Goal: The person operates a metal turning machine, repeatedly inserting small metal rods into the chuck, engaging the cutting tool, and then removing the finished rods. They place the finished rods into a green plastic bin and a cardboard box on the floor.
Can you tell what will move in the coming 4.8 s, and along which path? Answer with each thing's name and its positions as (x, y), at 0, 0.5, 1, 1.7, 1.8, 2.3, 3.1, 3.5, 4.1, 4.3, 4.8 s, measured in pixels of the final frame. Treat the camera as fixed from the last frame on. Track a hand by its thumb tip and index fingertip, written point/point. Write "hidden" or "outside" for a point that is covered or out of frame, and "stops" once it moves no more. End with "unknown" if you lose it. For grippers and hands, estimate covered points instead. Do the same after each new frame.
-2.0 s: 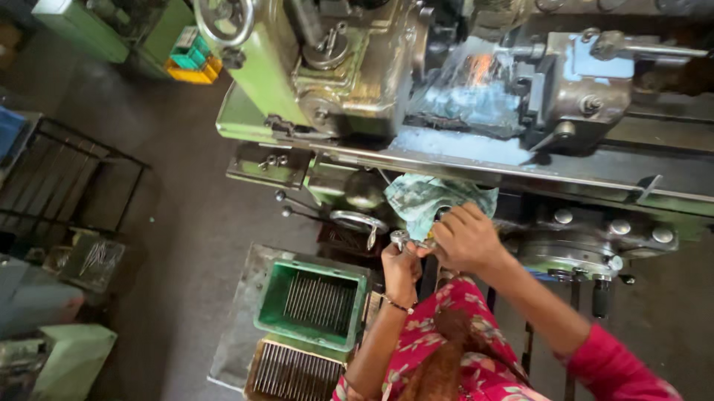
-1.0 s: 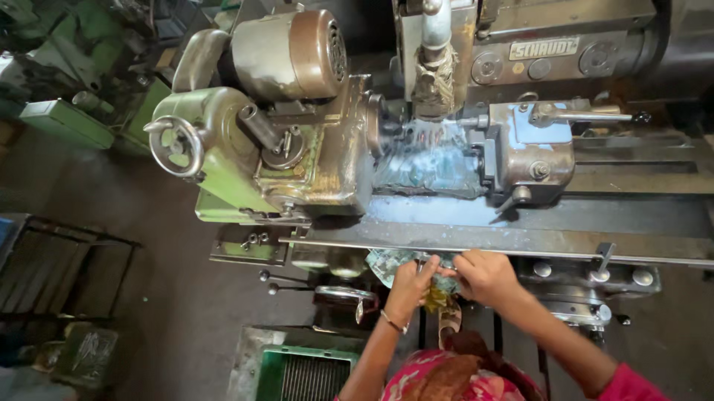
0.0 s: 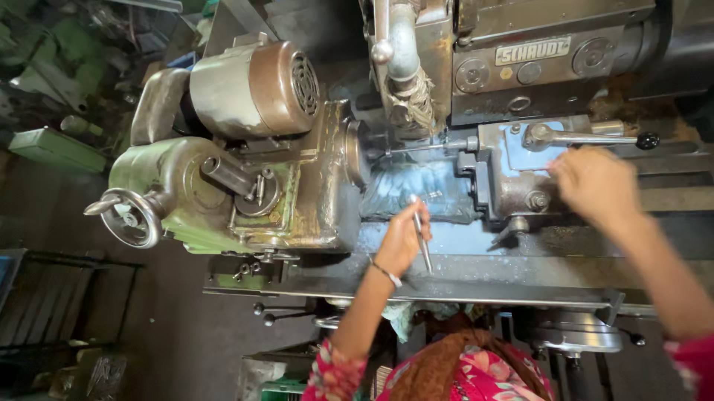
steel tailstock lever with black knob: (589, 138) (589, 139) (587, 143) (588, 149) (580, 155) (587, 142) (583, 143) (583, 142) (574, 139) (586, 136) (586, 136)
slim steel rod: (419, 149) (419, 149) (419, 149) (422, 147) (419, 151) (424, 172) (411, 160) (410, 163) (410, 156) (409, 168) hidden
slim steel rod: (423, 238) (413, 191) (418, 189) (435, 155) (424, 154) (427, 162) (415, 148) (416, 151) (413, 145) stops
small steel clamp collar: (414, 200) (399, 166) (403, 167) (405, 163) (405, 162) (406, 159) (392, 149) (390, 153) (385, 149) stops
small steel clamp collar: (388, 153) (388, 153) (388, 153) (393, 148) (390, 149) (394, 173) (383, 171) (381, 175) (381, 175) (380, 165) (360, 213)
left hand: (415, 205)/(421, 210) (410, 159)/(412, 164) (418, 158)/(417, 159) (422, 131)/(416, 128) (411, 126)/(409, 127) (407, 145)/(409, 145) (394, 140)/(390, 137) (395, 148)/(390, 145) (392, 141)/(395, 136) (397, 146)/(398, 140) (380, 216)/(357, 210)
right hand: (550, 166)/(563, 170) (620, 155)/(633, 145) (616, 155)/(628, 143) (616, 166)/(632, 163) (609, 170)/(624, 168) (620, 156)/(630, 151) (618, 154)/(632, 153) (616, 152)/(630, 150) (602, 149)/(623, 138) (623, 171)/(648, 174) (542, 297)/(545, 291)

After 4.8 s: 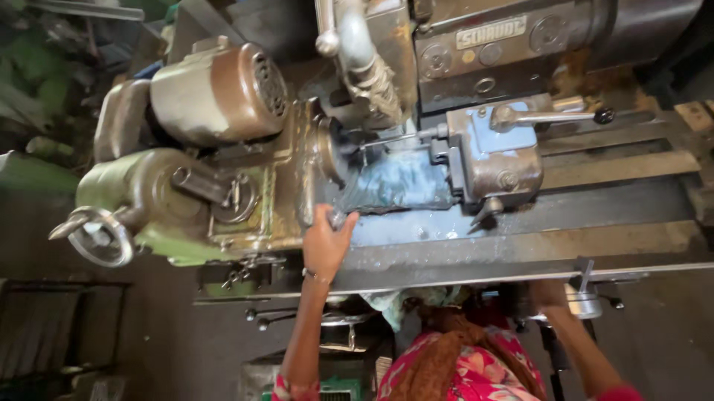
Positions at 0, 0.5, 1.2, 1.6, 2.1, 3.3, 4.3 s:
small steel clamp collar: (336, 218) (285, 397) outside outside outside hidden outside
left hand: (354, 219)/(331, 216) (297, 379)/(289, 390) outside outside outside outside/(324, 390) outside
right hand: (526, 280)/(528, 274) (453, 317)/(453, 313) (377, 383)/(378, 397) outside outside (447, 395)/(451, 388) (423, 392)/(424, 387)

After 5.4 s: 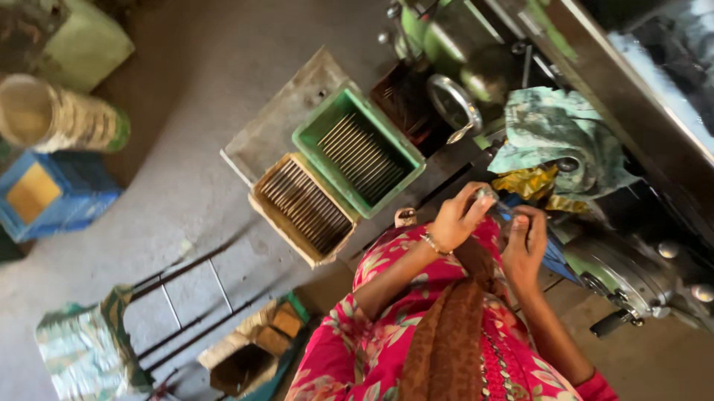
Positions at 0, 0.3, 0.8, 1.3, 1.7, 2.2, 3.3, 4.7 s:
slim steel rod: hidden hidden (508, 253) (502, 261) (551, 232) (625, 189) (674, 181) outside
small steel clamp collar: (484, 195) (517, 269) (533, 219) (533, 236) (557, 223) (635, 182) (685, 176) outside
small steel wrench: (503, 209) (526, 219) (569, 236) (581, 265) (643, 250) outside outside outside
left hand: (488, 199)/(489, 188) (503, 281)/(514, 257) (527, 204)/(518, 237) (528, 220)/(521, 250) (579, 242)/(569, 236) (644, 184)/(636, 206) (705, 187)/(672, 201) outside
right hand: (520, 216)/(515, 215) (502, 262)/(491, 269) (573, 254)/(581, 240) (579, 289)/(589, 271) (661, 291)/(696, 280) outside outside outside

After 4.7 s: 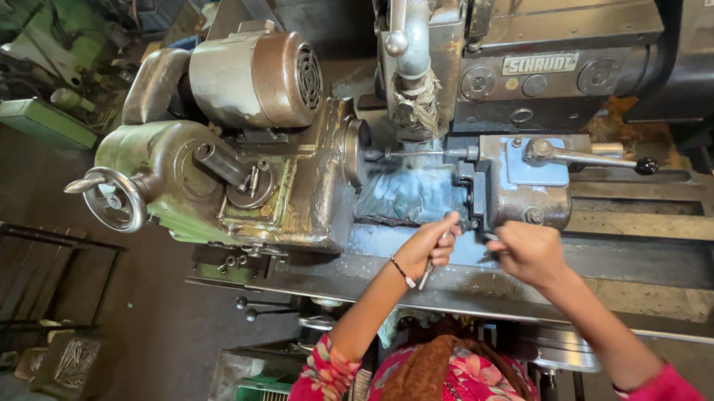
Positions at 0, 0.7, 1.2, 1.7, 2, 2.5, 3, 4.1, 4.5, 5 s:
steel tailstock lever with black knob: (590, 158) (591, 155) (578, 156) (582, 154) (583, 153) (575, 159) (582, 154) (595, 168) stops
slim steel rod: (417, 154) (417, 154) (417, 159) (413, 168) (412, 163) (411, 153) (417, 158) hidden hidden outside
slim steel rod: (435, 258) (432, 178) (421, 183) (417, 167) (413, 161) (418, 149) (416, 155) stops
small steel clamp collar: (387, 154) (387, 154) (393, 164) (384, 173) (381, 173) (382, 165) (385, 170) (295, 341) (341, 362) outside
small steel clamp collar: (453, 218) hidden hidden (394, 159) (389, 157) (389, 146) (387, 155) (388, 161) (388, 161) hidden
small steel wrench: (489, 237) hidden hidden hidden hidden hidden hidden hidden (373, 346) hidden
left hand: (451, 219)/(452, 237) (423, 159)/(420, 157) (407, 156)/(412, 158) (399, 156)/(396, 154) (393, 154)/(391, 151) (395, 150)/(398, 144) (392, 153)/(395, 149) (308, 333)/(303, 330) (360, 345)/(354, 358) outside
right hand: (490, 241)/(507, 242) (619, 166)/(635, 163) (618, 152)/(620, 161) (616, 161)/(628, 163) (622, 155)/(632, 161) (606, 183)/(617, 190) (606, 172)/(637, 161) (462, 330)/(453, 317) (381, 339)/(375, 347) (387, 379)/(384, 390)

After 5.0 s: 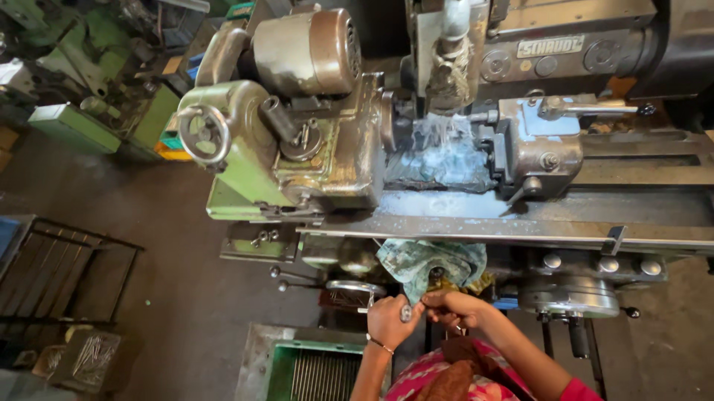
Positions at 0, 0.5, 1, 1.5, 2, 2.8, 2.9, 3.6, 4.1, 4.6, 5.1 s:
slim steel rod: (376, 311) (359, 314) (386, 365) (309, 360) hidden hidden hidden hidden hidden hidden hidden
slim steel rod: hidden hidden hidden hidden hidden hidden hidden outside (372, 344) (394, 378) (404, 364)
small steel clamp collar: (406, 313) (390, 312) (380, 328) (312, 352) hidden hidden hidden hidden (370, 331) (396, 340) (428, 345)
small steel wrench: hidden hidden hidden hidden (454, 347) (441, 351) (439, 352) (430, 349) (390, 331) (413, 344) (420, 328)
left hand: (421, 304)/(403, 311) (392, 302)/(388, 312) (357, 325)/(386, 331) (318, 361)/(307, 351) (324, 367)/(316, 352) outside outside outside (368, 342)/(376, 334) (382, 339)/(405, 339) (435, 355)/(426, 336)
right hand: (426, 299)/(424, 309) (410, 300)/(407, 314) (394, 327)/(397, 321) (467, 333)/(475, 336) (460, 346)/(465, 346) (447, 349)/(450, 348) (443, 350)/(446, 349) (431, 347)/(436, 345) (384, 333)/(387, 329) (414, 348)/(415, 343) (454, 333)/(449, 347)

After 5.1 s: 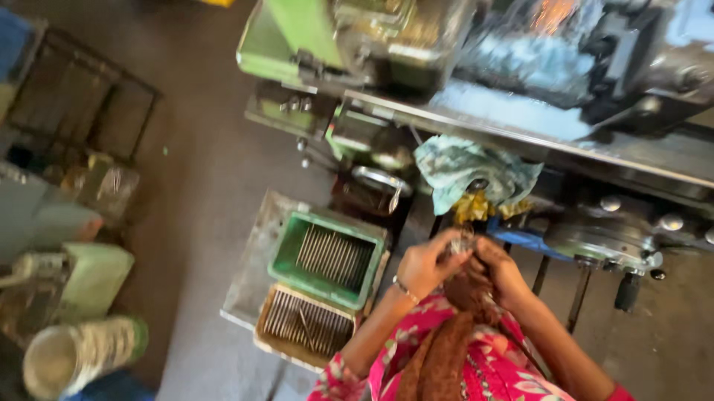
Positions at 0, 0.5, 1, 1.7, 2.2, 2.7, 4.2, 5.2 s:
slim steel rod: hidden hidden hidden hidden outside outside outside (544, 44)
slim steel rod: (425, 259) (439, 248) (463, 231) (495, 189) (519, 144) (538, 142) (544, 82) (539, 48)
small steel clamp collar: (460, 244) (439, 214) (475, 190) (505, 150) (523, 130) (539, 100) (536, 50) (519, 34)
small steel clamp collar: hidden hidden hidden hidden hidden (526, 3) (526, 3) (503, 43)
small steel wrench: (451, 229) (463, 214) (502, 195) (539, 150) (551, 140) (617, 83) outside hidden
left hand: (465, 255)/(459, 236) (440, 212)/(443, 220) (463, 181)/(478, 205) (491, 142)/(513, 159) (543, 135)/(535, 146) (565, 106)/(545, 126) (551, 56)/(549, 55) (528, 29)/(528, 24)
right hand: (481, 243)/(472, 255) (498, 211)/(492, 217) (505, 204)/(512, 191) (542, 159)/(547, 148) (563, 153)/(572, 144) (613, 90)/(655, 70) outside outside

